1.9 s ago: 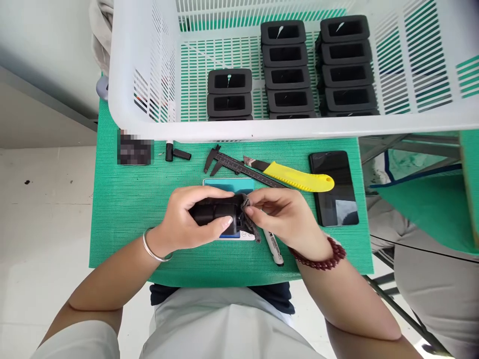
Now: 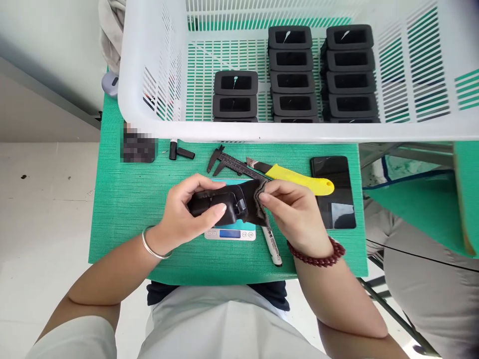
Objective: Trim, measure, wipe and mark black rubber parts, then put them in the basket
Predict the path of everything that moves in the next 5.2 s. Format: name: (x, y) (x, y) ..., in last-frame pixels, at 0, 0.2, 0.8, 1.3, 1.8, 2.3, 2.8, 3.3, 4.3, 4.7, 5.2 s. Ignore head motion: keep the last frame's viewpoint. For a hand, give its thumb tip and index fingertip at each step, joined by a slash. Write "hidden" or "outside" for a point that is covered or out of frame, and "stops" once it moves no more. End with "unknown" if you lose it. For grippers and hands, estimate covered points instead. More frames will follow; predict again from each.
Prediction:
black rubber part: (220, 204) (221, 206) (224, 211) (223, 204) (230, 201) (229, 204) (234, 194) (236, 207) (227, 203) (223, 199) (231, 202)
dark wiping cloth: (253, 199) (252, 208) (266, 189) (252, 208) (260, 197) (256, 195) (252, 204) (255, 212) (246, 200) (258, 194) (253, 200)
left hand: (229, 207)/(222, 194) (234, 212)/(225, 194) (236, 219)/(229, 199) (236, 212)/(220, 193) (240, 228)/(226, 184) (223, 207)/(230, 169) (233, 200)/(227, 178) (236, 223)/(234, 189) (225, 212)/(225, 183) (222, 210)/(220, 180) (232, 217)/(232, 185)
right hand: (262, 191)/(264, 198) (250, 206)/(252, 207) (266, 188)/(269, 191) (245, 207)/(252, 207) (257, 197)/(265, 202) (259, 195)/(261, 202) (246, 201)/(254, 206) (249, 201)/(254, 208) (238, 207)/(243, 211) (260, 191)/(262, 203) (254, 192)/(256, 206)

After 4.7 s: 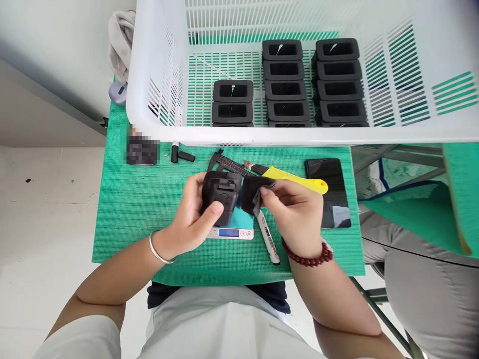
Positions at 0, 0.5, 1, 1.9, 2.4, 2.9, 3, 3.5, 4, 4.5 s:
black rubber part: (222, 197) (229, 200) (225, 201) (223, 209) (226, 206) (218, 187) (218, 189) (217, 191) stops
dark wiping cloth: (254, 192) (249, 197) (254, 190) (245, 191) (317, 160) (259, 160) stops
white marker pen: (267, 237) (267, 237) (267, 237) (267, 237) (267, 237) (267, 237) (265, 238) (325, 254) (287, 238) (290, 226)
left hand: (221, 207)/(219, 180) (230, 214)/(230, 185) (234, 213)/(229, 181) (235, 223)/(226, 198) (236, 221)/(229, 196) (213, 184)/(209, 171) (214, 187)/(210, 171) (221, 195)/(205, 181) (225, 197)/(211, 182) (220, 197)/(209, 181)
right hand: (257, 191)/(259, 202) (251, 191)/(253, 204) (252, 200)/(254, 203) (291, 174)/(277, 175) (312, 169)/(301, 174) (258, 224)/(256, 208) (266, 228)/(255, 212) (321, 228)/(297, 207) (256, 207)/(251, 204) (267, 196)/(263, 191)

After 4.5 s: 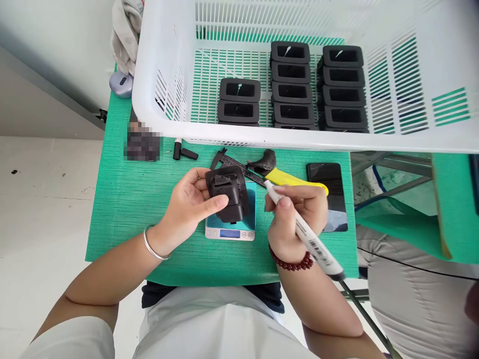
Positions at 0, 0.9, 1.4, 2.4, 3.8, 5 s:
black rubber part: (228, 193) (230, 187) (232, 189) (229, 186) (220, 188) (230, 179)
white marker pen: (303, 229) (364, 240) (331, 234) (281, 211) (274, 216) (303, 220)
left hand: (229, 197)/(216, 180) (232, 203)/(228, 173) (235, 205)/(231, 174) (236, 208)/(217, 185) (233, 204)/(226, 185) (217, 182)/(220, 170)
right hand: (274, 197)/(271, 193) (300, 202)/(288, 192) (274, 196)/(271, 192) (250, 200)/(270, 190) (247, 199)/(254, 195) (277, 197)/(281, 185)

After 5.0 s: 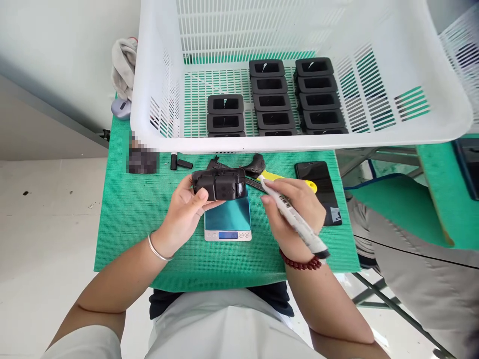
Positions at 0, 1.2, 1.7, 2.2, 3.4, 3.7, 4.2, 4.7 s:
black rubber part: (219, 184) (258, 5) (216, 82) (218, 86) stops
white marker pen: (293, 217) (254, 226) stops
left hand: (206, 188)/(211, 177) (223, 18)/outside (202, 94)/(199, 92) (204, 96)/(202, 98) (209, 88)/(204, 91) (207, 87)/(202, 90) (210, 84)/(201, 89) (209, 82)/(202, 88)
right hand: (264, 197)/(264, 186) (262, 46)/(245, 9) (221, 98)/(216, 79) (225, 98)/(218, 79) stops

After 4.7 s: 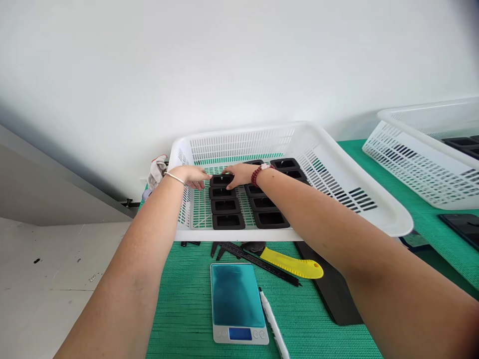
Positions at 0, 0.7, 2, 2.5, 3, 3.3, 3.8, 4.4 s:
white plastic basket: (275, 185) (275, 185) (275, 185) (269, 181) (273, 172) (275, 172) (270, 176) (272, 181)
batch of black rubber parts: (259, 198) (259, 198) (259, 198) (259, 198) (259, 198) (259, 198) (259, 198) (218, 197)
left hand: (215, 181)/(210, 180) (215, 180)/(210, 180) (212, 181)/(209, 181) (189, 154)/(185, 144) (185, 166)/(177, 156) (185, 165)/(178, 159) (187, 161)/(180, 154) (189, 157)/(183, 150)
right hand: (227, 190)/(222, 173) (227, 191)/(222, 173) (226, 188)/(218, 166) (269, 153)/(275, 134) (317, 128)/(330, 104) (323, 137)/(334, 103) (262, 198)/(250, 161) (258, 213)/(228, 181)

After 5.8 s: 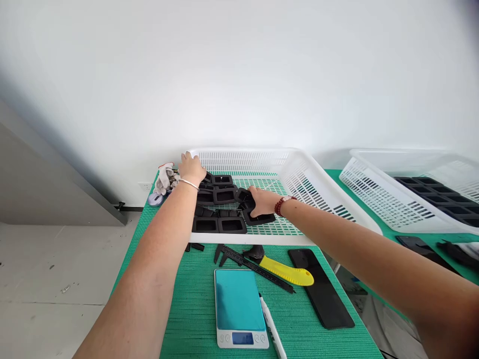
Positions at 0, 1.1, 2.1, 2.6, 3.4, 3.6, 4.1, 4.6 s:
black rubber part: hidden hidden hidden hidden (243, 194) (255, 196) (250, 302) (251, 301)
batch of black rubber parts: (228, 204) (218, 203) (219, 198) (223, 202) stops
left hand: (204, 168)/(197, 161) (205, 162)/(199, 161) (225, 169)/(217, 177) (223, 168)/(215, 174) (242, 200)/(242, 195) (259, 201)/(253, 196) (240, 318)/(242, 317) (221, 277)/(223, 285)
right hand: (251, 216)/(247, 195) (231, 221)/(217, 191) (229, 179)/(232, 176) (236, 179)/(238, 177) (246, 195)/(243, 192) (271, 198)/(264, 196) (267, 330)/(257, 326) (294, 269)/(281, 274)

